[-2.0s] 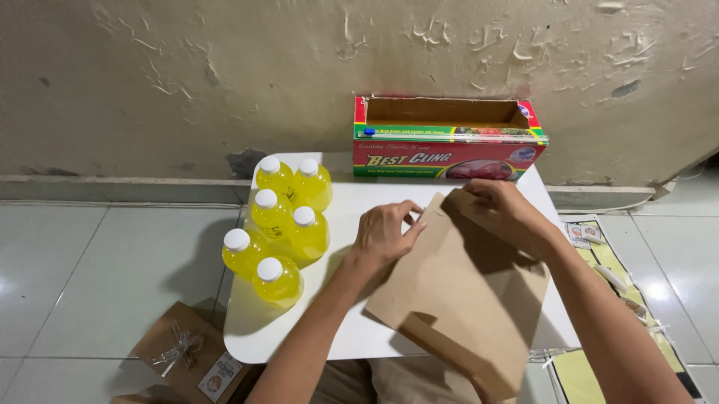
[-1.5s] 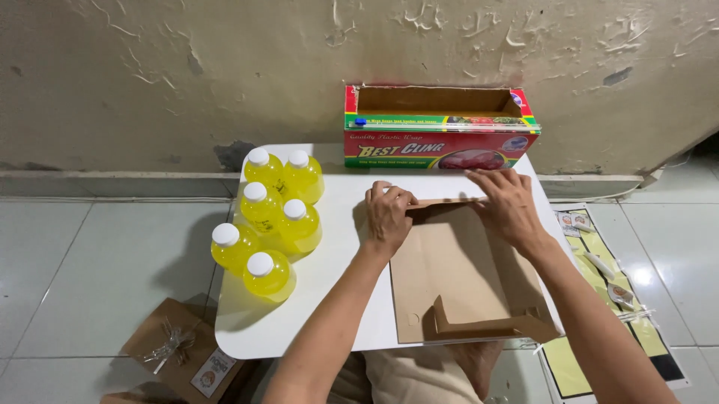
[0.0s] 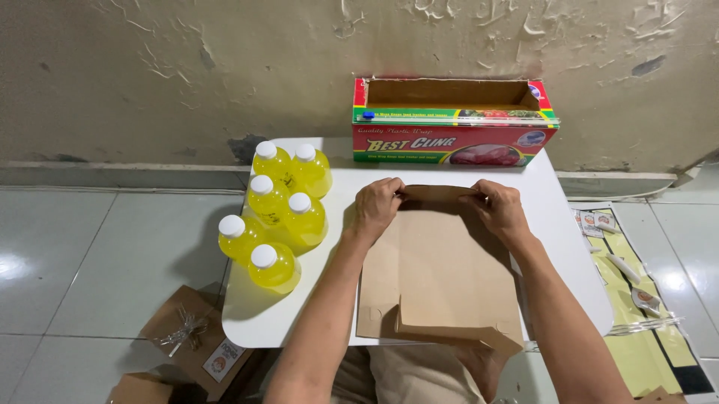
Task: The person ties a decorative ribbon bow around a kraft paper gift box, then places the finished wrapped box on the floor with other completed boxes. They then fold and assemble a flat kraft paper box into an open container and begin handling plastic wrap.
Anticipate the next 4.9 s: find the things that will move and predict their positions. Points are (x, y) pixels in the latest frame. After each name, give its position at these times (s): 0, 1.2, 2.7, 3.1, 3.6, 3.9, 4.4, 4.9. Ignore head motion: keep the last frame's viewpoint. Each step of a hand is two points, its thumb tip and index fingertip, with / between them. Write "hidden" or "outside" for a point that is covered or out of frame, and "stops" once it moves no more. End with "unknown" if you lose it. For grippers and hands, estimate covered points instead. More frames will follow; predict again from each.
kraft paper box tray: (440, 265) (449, 250) (453, 247) (478, 173) (483, 152) (473, 131) (457, 137) (448, 145)
left hand: (395, 195)/(402, 192) (405, 188)/(399, 169) (409, 197)/(403, 175) (437, 142)/(417, 94) (482, 120)/(465, 153) (500, 130)/(498, 131) (499, 141)/(512, 128) (499, 143)/(508, 133)
right hand: (464, 198)/(472, 198) (474, 191)/(474, 171) (483, 193)/(479, 197) (548, 126)/(542, 127) (524, 150)/(526, 130) (522, 143)/(528, 133) (513, 143)/(525, 133) (518, 148)/(529, 142)

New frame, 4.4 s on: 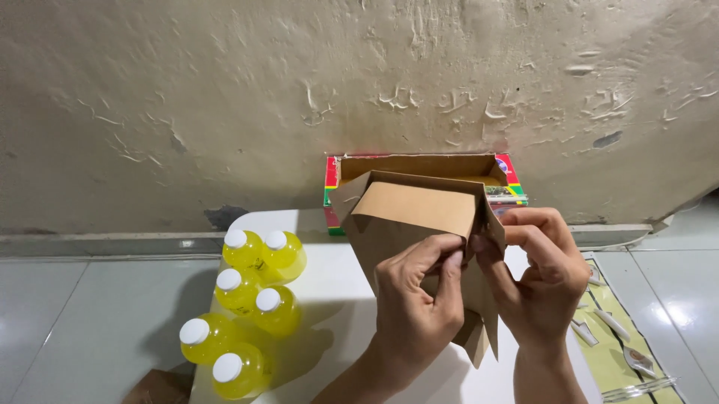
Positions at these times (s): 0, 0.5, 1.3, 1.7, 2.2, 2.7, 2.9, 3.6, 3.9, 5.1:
kraft paper box tray: (418, 247) (410, 255) (403, 262) (395, 237) (401, 249) (396, 271) (401, 273) (411, 280) (411, 280) (402, 279)
left hand: (456, 261)/(467, 249) (457, 261)/(465, 251) (452, 255)/(457, 245) (438, 241)/(455, 214) (439, 316)/(433, 285) (455, 351)/(436, 342) (428, 391)/(435, 351) (448, 374)/(434, 374) (429, 358)/(422, 382) (432, 369)/(440, 351)
right hand: (476, 248)/(486, 240) (480, 255)/(489, 252) (471, 252)/(472, 239) (460, 231)/(477, 200) (461, 201)/(463, 189) (438, 292)/(457, 294) (446, 345)/(462, 363) (466, 354)/(466, 364) (468, 355)/(467, 359) (445, 361)/(449, 357)

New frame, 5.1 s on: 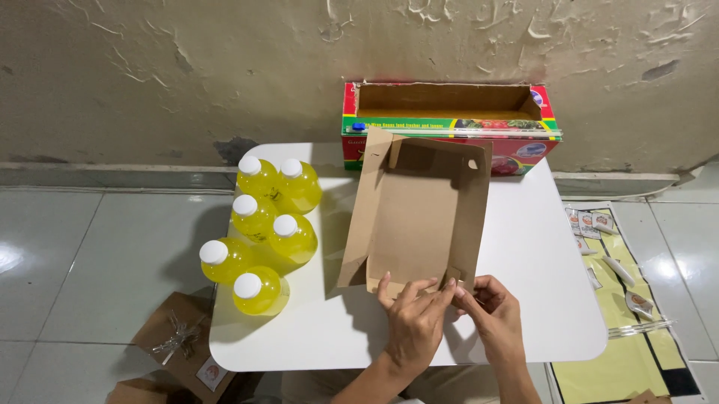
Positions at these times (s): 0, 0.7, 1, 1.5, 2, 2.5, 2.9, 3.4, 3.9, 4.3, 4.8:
kraft paper box tray: (418, 213) (425, 215) (453, 231) (442, 290) (414, 278) (404, 295) (405, 297) (433, 279) (434, 283) (430, 278) (432, 275)
left hand: (445, 299)/(455, 282) (451, 311)/(442, 270) (457, 340)/(467, 315) (456, 347)/(466, 318) (420, 349)/(415, 334) (445, 311)/(443, 282) (433, 279)/(418, 268) (505, 272)/(461, 268) (476, 282)/(485, 275) (487, 300)/(490, 294) (490, 297)/(493, 291)
right hand: (458, 292)/(461, 289) (471, 285)/(475, 278) (529, 295)/(529, 275) (488, 229)/(460, 218) (490, 278)/(495, 274) (486, 272)/(497, 282) (476, 270)/(497, 274) (514, 269)/(538, 258) (521, 285)/(523, 271) (505, 286)/(516, 280) (509, 284)/(516, 263)

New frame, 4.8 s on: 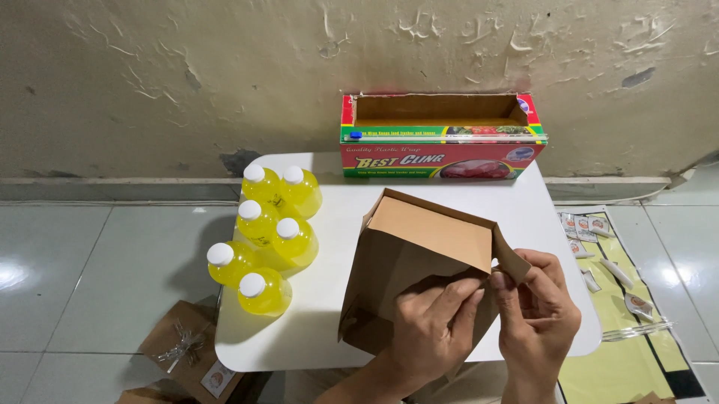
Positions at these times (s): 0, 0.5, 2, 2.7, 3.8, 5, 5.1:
kraft paper box tray: (422, 273) (421, 273) (412, 273) (403, 277) (411, 284) (420, 231) (417, 245)
left hand: (475, 290)/(477, 283) (466, 294)/(475, 278) (461, 292)/(467, 288) (462, 294)/(463, 281) (457, 298)/(445, 288) (462, 258)/(446, 265) (468, 248)/(453, 255)
right hand: (495, 280)/(502, 260) (489, 285)/(494, 271) (483, 283)/(489, 274) (478, 277)/(483, 269) (481, 291)/(482, 281) (476, 257)/(488, 240) (482, 251)/(491, 230)

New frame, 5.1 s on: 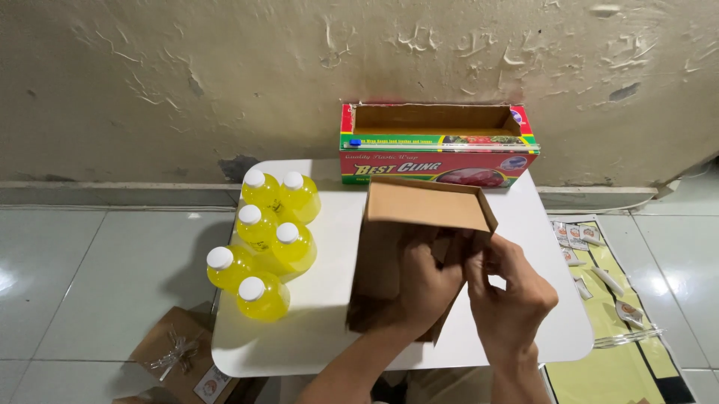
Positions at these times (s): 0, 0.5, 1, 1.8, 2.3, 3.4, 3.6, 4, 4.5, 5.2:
kraft paper box tray: (416, 249) (405, 262) (400, 261) (394, 255) (393, 254) (404, 249) (399, 251) (401, 250) (419, 269) (414, 267)
left hand: (466, 253)/(451, 259) (461, 340)/(438, 291) (425, 343)/(426, 316) (423, 328)/(426, 312) (426, 325)/(429, 309) (432, 324)/(435, 306) (435, 322)/(436, 306) (428, 321)/(433, 318) (388, 303)/(362, 269) (399, 282)/(384, 246)
right hand: (479, 255)/(488, 235) (455, 221)/(457, 215) (432, 333)/(438, 328) (436, 316)/(438, 329) (434, 312)/(434, 323) (441, 315)/(442, 322) (440, 314)/(437, 321) (438, 306)/(448, 316) (455, 312)/(477, 334) (463, 286)/(444, 251)

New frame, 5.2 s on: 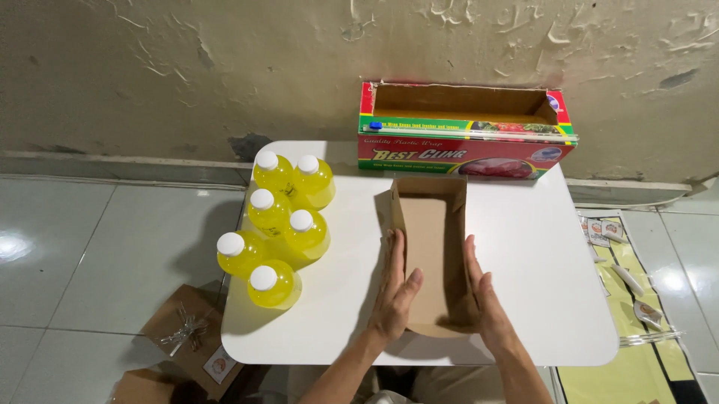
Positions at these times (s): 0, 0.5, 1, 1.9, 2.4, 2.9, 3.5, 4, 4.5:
kraft paper box tray: (433, 256) (435, 253) (437, 249) (442, 247) (436, 257) (439, 250) (438, 256) (444, 259) (412, 214)
left hand: (417, 271)/(401, 232) (406, 269)/(385, 237) (404, 289)/(386, 238) (414, 262)/(388, 275) (399, 194)/(394, 199) (397, 181)/(403, 190) (406, 190)/(406, 200) (408, 242)/(388, 256) (373, 271)/(350, 223)
right hand: (487, 279)/(465, 239) (503, 281)/(484, 246) (478, 294)/(486, 246) (469, 259)/(501, 288) (464, 198)/(474, 204) (472, 190)/(483, 196) (484, 195)/(486, 209) (477, 262)/(493, 265) (461, 225)/(454, 223)

